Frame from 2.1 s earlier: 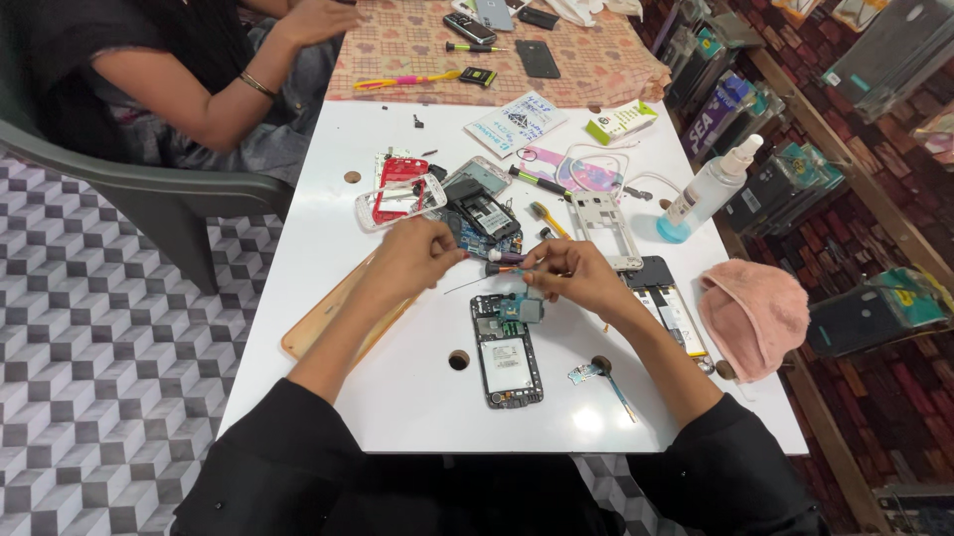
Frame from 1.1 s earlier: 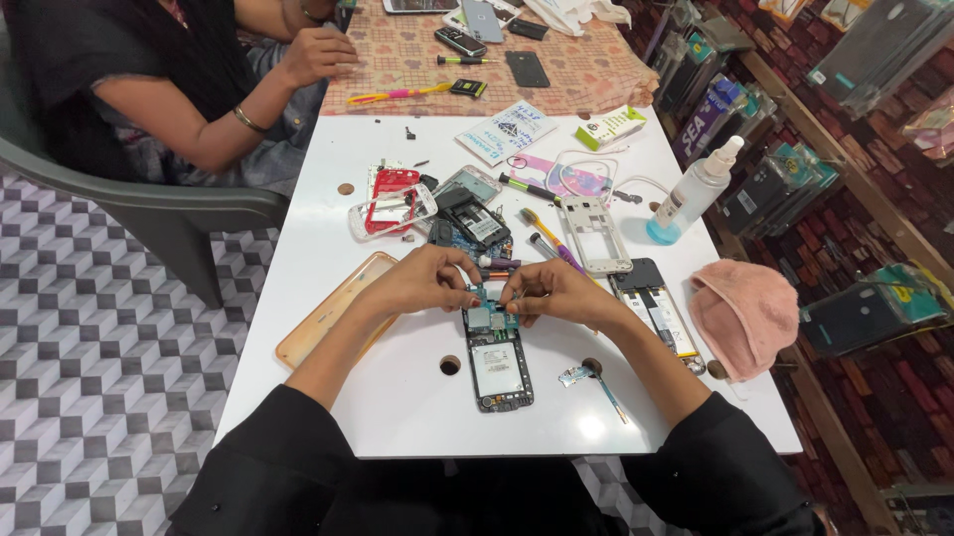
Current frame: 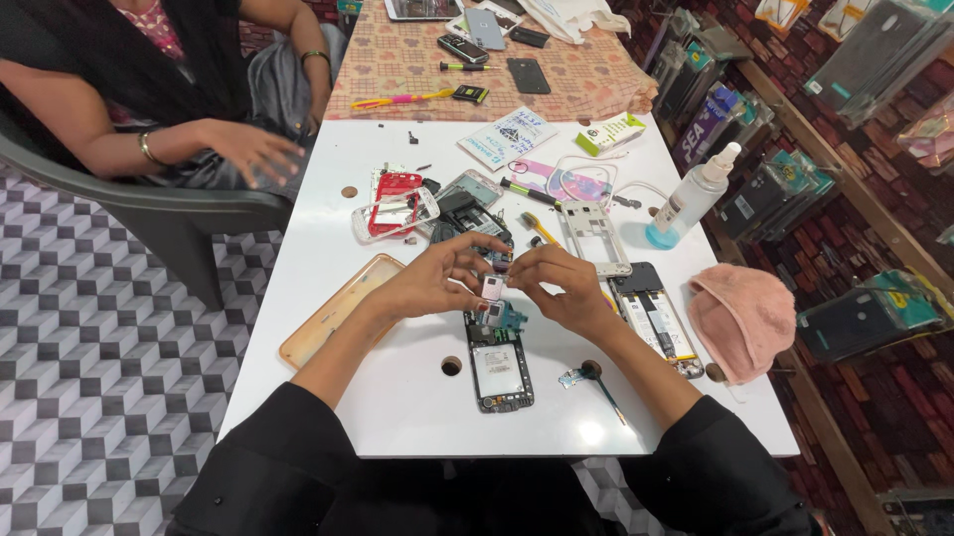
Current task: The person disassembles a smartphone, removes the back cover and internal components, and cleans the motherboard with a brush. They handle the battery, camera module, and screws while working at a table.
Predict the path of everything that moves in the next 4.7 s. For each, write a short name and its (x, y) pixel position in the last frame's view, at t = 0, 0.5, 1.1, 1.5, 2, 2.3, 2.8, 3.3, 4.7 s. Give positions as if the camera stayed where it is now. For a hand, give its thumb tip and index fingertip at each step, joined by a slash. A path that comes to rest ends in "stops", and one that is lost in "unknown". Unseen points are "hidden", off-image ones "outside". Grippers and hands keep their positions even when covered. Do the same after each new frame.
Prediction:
teal phone motherboard: (498, 307) (505, 303) (496, 323) stops
left hand: (481, 312)/(502, 255) (488, 303)/(492, 259) (481, 284)/(491, 274) (476, 298)/(481, 278) (476, 307)/(475, 294) (465, 332)/(486, 289) (466, 348)/(496, 272) (473, 354)/(489, 297) (461, 252)/(456, 250)
right hand: (514, 283)/(516, 279) (516, 305)/(497, 259) (506, 300)/(507, 293) (502, 309)/(503, 307) (501, 319)/(504, 311) (507, 352)/(487, 313) (500, 356)/(483, 318) (499, 338)/(486, 315) (629, 300)/(658, 279)

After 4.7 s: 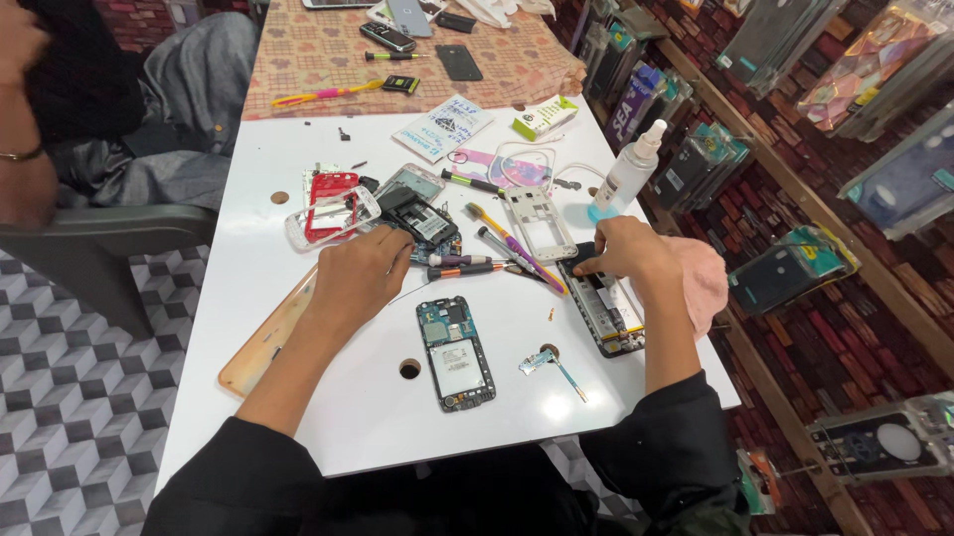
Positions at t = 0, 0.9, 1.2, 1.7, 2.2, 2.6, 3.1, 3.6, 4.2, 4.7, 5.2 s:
purple screwdriver with white cap: (453, 261) (453, 261) (453, 261) (453, 261) (453, 261) (453, 261) (453, 261) (453, 261) (453, 261) (453, 261) (477, 242)
gray screwdriver with black cap: (501, 247) (501, 247) (501, 247) (500, 225) (506, 291) (502, 303) (502, 303) (487, 307) (503, 241) hidden hidden
left hand: (409, 248)/(404, 247) (427, 270)/(421, 270) (414, 262)/(410, 259) (363, 208)/(362, 207) (396, 225)/(393, 224) (408, 245)/(403, 244) (404, 245)/(400, 243) (403, 245)/(398, 244) (405, 244)/(400, 244) (404, 243)/(399, 243) (392, 239)/(380, 246)
right hand: (578, 278)/(602, 255) (514, 279)/(526, 258) (510, 269)/(521, 255) (516, 232)/(513, 243) (527, 302)/(536, 289) (498, 280)/(517, 269) (498, 271)/(498, 261) (504, 315)/(505, 307) (501, 246)/(500, 233) (484, 274)/(471, 243) (486, 251)/(487, 242)

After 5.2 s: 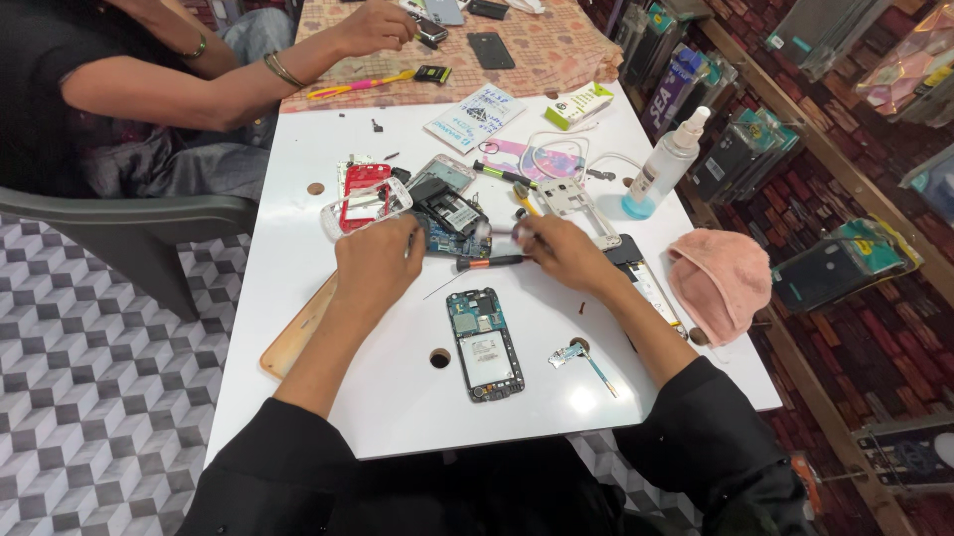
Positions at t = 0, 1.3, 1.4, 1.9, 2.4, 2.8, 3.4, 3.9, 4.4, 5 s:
tan phone case: (303, 326) (406, 348) (406, 349) (405, 343) (398, 330) (397, 332) (399, 344) stops
purple screwdriver with white cap: (507, 234) (565, 214) (539, 222) (487, 228) (492, 230) (519, 249) (497, 276) (544, 254) (562, 226) (566, 216)
left hand: (422, 230)/(411, 237) (436, 275)/(413, 258) (436, 277)/(416, 262) (419, 275)/(405, 261) (400, 261)/(396, 253) (439, 264)/(431, 252) (468, 325)/(456, 311) (471, 296)/(455, 290) (436, 252)/(417, 259) (466, 333)/(445, 303)
right hand: (516, 243)/(517, 233) (554, 213)/(547, 225) (529, 223)/(527, 227) (492, 221)/(481, 249) (487, 225)/(486, 240) (502, 274)/(521, 261) (501, 324)/(518, 298) (533, 289)/(550, 280) (550, 233)/(539, 219) (540, 232)/(548, 225)

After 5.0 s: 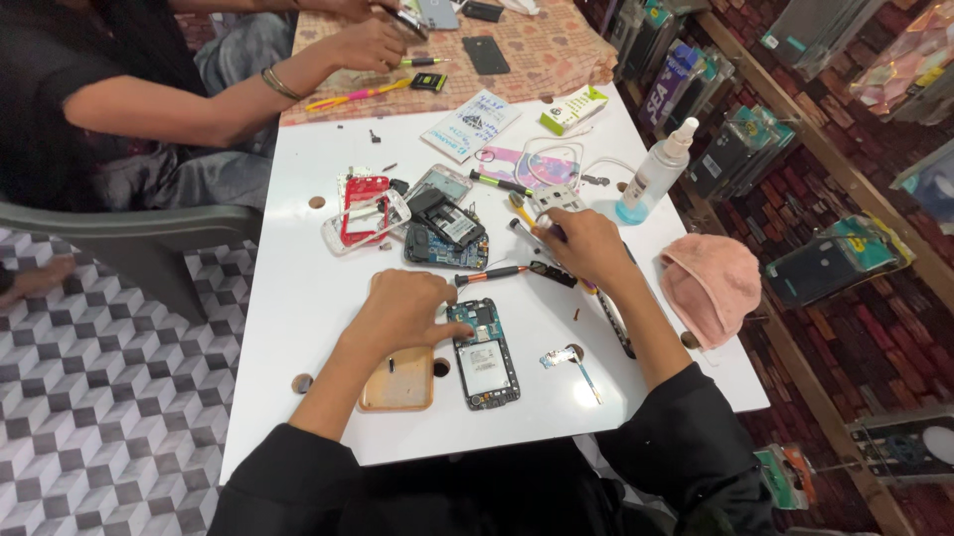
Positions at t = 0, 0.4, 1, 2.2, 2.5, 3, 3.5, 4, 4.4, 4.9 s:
yellow and purple toothbrush: (534, 223) (534, 223) (549, 197) (515, 304) (511, 289) (513, 285) (515, 289) (515, 297) (514, 288) (516, 286)
purple screwdriver with white cap: (556, 234) (544, 246) (557, 306) stops
left hand: (467, 336)/(446, 306) (469, 350)/(443, 311) (473, 356)/(445, 314) (470, 350)/(451, 306) stops
right hand: (537, 234)/(546, 227) (525, 257)/(531, 227) (550, 217)/(561, 205) (536, 298)/(521, 293) (536, 294)/(519, 293) (535, 288)/(519, 283) stops

